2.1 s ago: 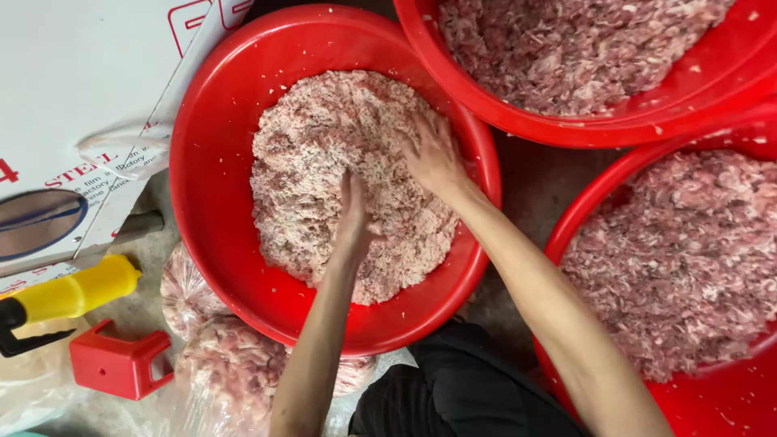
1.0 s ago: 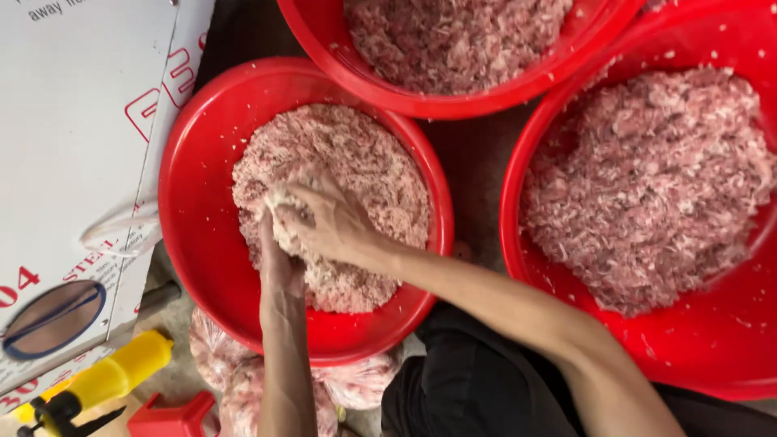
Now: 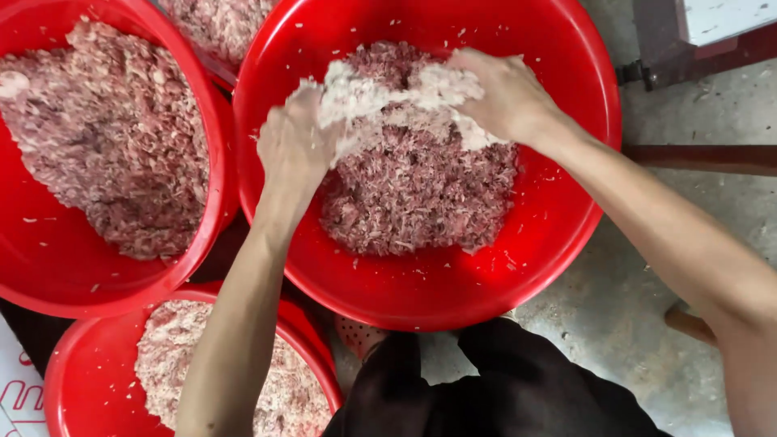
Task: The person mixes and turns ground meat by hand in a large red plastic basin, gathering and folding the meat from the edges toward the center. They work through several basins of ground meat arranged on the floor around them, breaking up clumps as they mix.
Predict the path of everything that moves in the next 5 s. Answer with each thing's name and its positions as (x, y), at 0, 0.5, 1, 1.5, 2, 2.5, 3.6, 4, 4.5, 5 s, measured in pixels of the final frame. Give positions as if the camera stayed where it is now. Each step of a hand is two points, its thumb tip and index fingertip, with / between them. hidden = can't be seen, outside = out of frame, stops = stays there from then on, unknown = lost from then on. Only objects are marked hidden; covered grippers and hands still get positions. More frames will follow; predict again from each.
clump of pale minced fat: (395, 103) (417, 101) (417, 101) hidden hidden hidden hidden hidden hidden hidden
pile of pink ground meat: (415, 176) (418, 147) (428, 145) (426, 154) (417, 170) (435, 163) (429, 186) (430, 200) (431, 169) (434, 177)
left hand: (335, 124)/(315, 94) (389, 248)/(405, 228) (419, 215)/(394, 176) (401, 158)/(392, 114) (324, 128)/(330, 119) (428, 249)/(439, 218) (373, 220)/(378, 195) (416, 185)/(407, 184) (411, 221)/(419, 191) (417, 221)/(416, 222)
right hand: (463, 111)/(447, 74) (509, 226)/(482, 220) (458, 192)/(496, 162) (454, 166)/(472, 109) (467, 105)/(480, 100) (512, 250)/(491, 195) (499, 153)/(514, 137) (457, 185)/(469, 165) (487, 246)/(454, 203) (459, 221)/(469, 205)

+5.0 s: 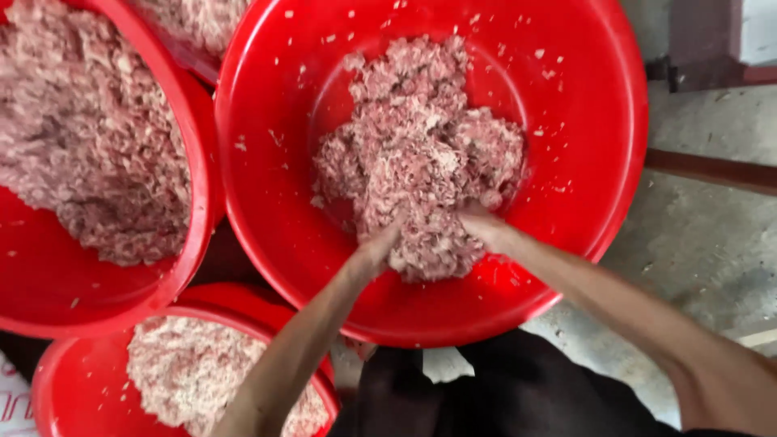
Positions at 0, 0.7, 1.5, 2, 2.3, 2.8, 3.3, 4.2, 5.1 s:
pile of pink ground meat: (419, 164) (406, 146) (410, 161) (391, 172) (400, 185) (406, 160) (410, 150) (393, 166) (386, 159)
left hand: (402, 211)/(403, 211) (354, 191)/(344, 180) (389, 183)/(389, 170) (409, 259)/(364, 233) (430, 227)/(408, 231) (395, 172)/(394, 148) (399, 56)/(367, 25) (344, 176)/(321, 163) (359, 232)/(356, 225)
right hand: (444, 209)/(456, 191) (475, 175)/(449, 158) (426, 153)/(438, 150) (451, 230)/(477, 181) (433, 221)/(448, 214) (459, 179)/(472, 122) (481, 72)/(498, 63) (444, 154)/(459, 136) (452, 226)/(437, 182)

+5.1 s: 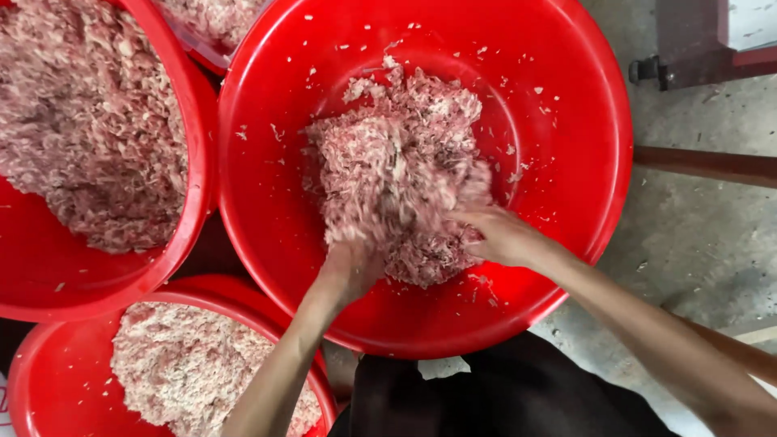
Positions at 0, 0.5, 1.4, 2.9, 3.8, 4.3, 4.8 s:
pile of pink ground meat: (401, 176) (406, 172) (406, 187) (404, 167) (405, 168) (410, 186) (414, 193)
left hand: (371, 243)/(368, 237) (431, 213)/(399, 209) (364, 166)/(346, 168) (430, 218)/(427, 219) (354, 198)/(339, 198) (398, 184)/(408, 174) (338, 154)/(333, 138)
right hand: (461, 242)/(448, 201) (438, 220)/(468, 208) (448, 134)/(473, 105) (440, 217)/(445, 184) (457, 151)/(478, 120) (418, 184)/(426, 161) (441, 106)/(447, 94)

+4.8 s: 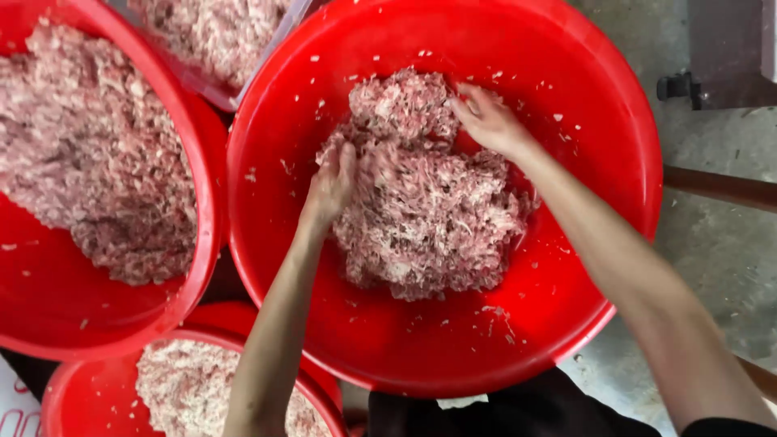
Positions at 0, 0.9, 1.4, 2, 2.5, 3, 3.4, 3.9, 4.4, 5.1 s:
pile of pink ground meat: (422, 194) (412, 201) (417, 167) (410, 173) (414, 173) (407, 164) (400, 169) (404, 159) (408, 144) (426, 165)
left hand: (344, 152)/(338, 135) (386, 247)/(376, 235) (393, 206)/(399, 187) (416, 286)/(407, 257) (420, 211)/(413, 216) (384, 226)/(389, 210) (422, 261)/(410, 244) (424, 197)/(411, 195) (361, 217)/(335, 174) (401, 195)/(402, 178)
right hand: (452, 102)/(460, 85) (478, 200)/(509, 170) (453, 206)/(472, 169) (489, 228)/(508, 212) (449, 207)/(470, 187) (438, 227)/(422, 204) (455, 239)/(482, 200) (447, 191)/(447, 163) (479, 135)/(492, 79) (454, 212)/(453, 178)

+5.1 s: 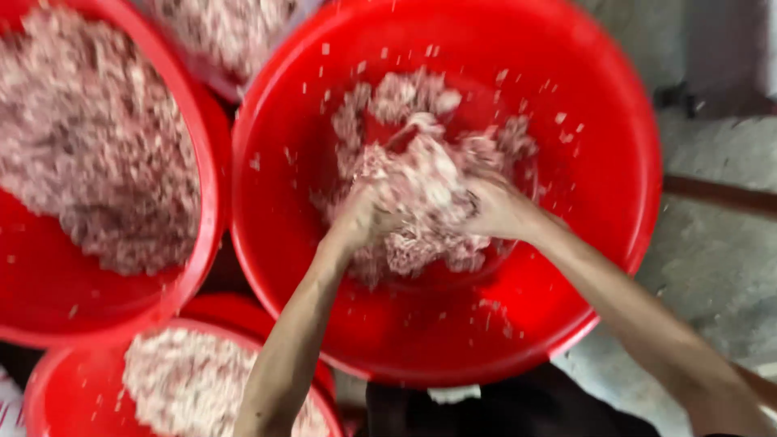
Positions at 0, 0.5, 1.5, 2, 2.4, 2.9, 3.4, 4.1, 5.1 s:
pile of pink ground meat: (422, 188) (414, 212) (424, 193) (425, 199) (421, 229) (429, 215) (429, 215) (428, 204) (420, 192)
left hand: (399, 217)/(400, 200) (369, 247)/(357, 229) (371, 249)/(383, 220) (400, 105)/(409, 95) (422, 272)/(423, 261) (395, 186)/(389, 180) (406, 281)/(414, 274) (442, 220)/(430, 224) (419, 255)/(405, 247)
right hand: (449, 233)/(448, 200) (477, 184)/(492, 154) (496, 240)/(488, 206) (438, 91)/(429, 82) (493, 308)/(470, 279) (446, 162)/(462, 144) (493, 291)/(476, 256) (457, 218)/(467, 197) (454, 260)/(449, 247)

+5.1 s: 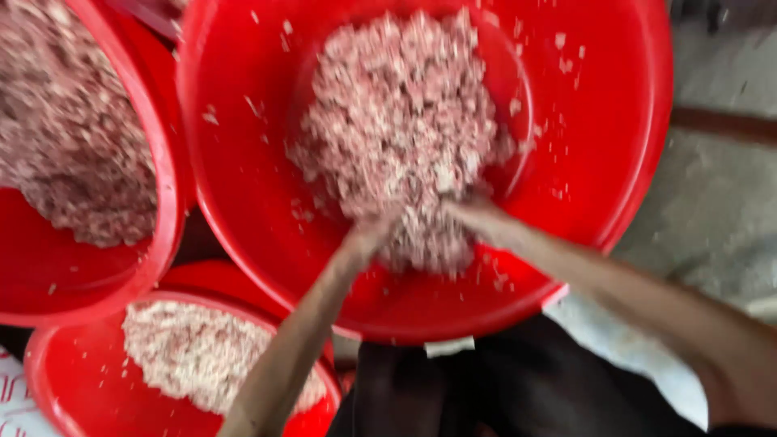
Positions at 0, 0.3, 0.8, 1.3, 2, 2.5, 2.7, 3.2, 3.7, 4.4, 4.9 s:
pile of pink ground meat: (403, 134) (404, 124) (397, 105) (407, 125) (446, 186) (398, 150) (401, 141) (408, 139) (394, 112) (399, 153) (422, 183)
left hand: (403, 202)/(391, 195) (406, 180)/(399, 166) (366, 171)/(386, 151) (327, 70)/(338, 50) (414, 243)/(410, 211) (392, 175)/(383, 180) (386, 186)/(384, 167) (405, 266)/(427, 233) (328, 141)/(316, 113) (329, 67)/(345, 50) (379, 262)/(411, 242)
right hand: (440, 206)/(438, 194) (430, 184)/(425, 164) (471, 144)/(453, 93) (430, 14)/(440, 6) (540, 181)/(561, 152) (442, 155)/(435, 148) (435, 160)/(428, 138) (480, 244)/(468, 195) (511, 138)/(486, 92) (387, 2)/outside (494, 243)/(472, 220)

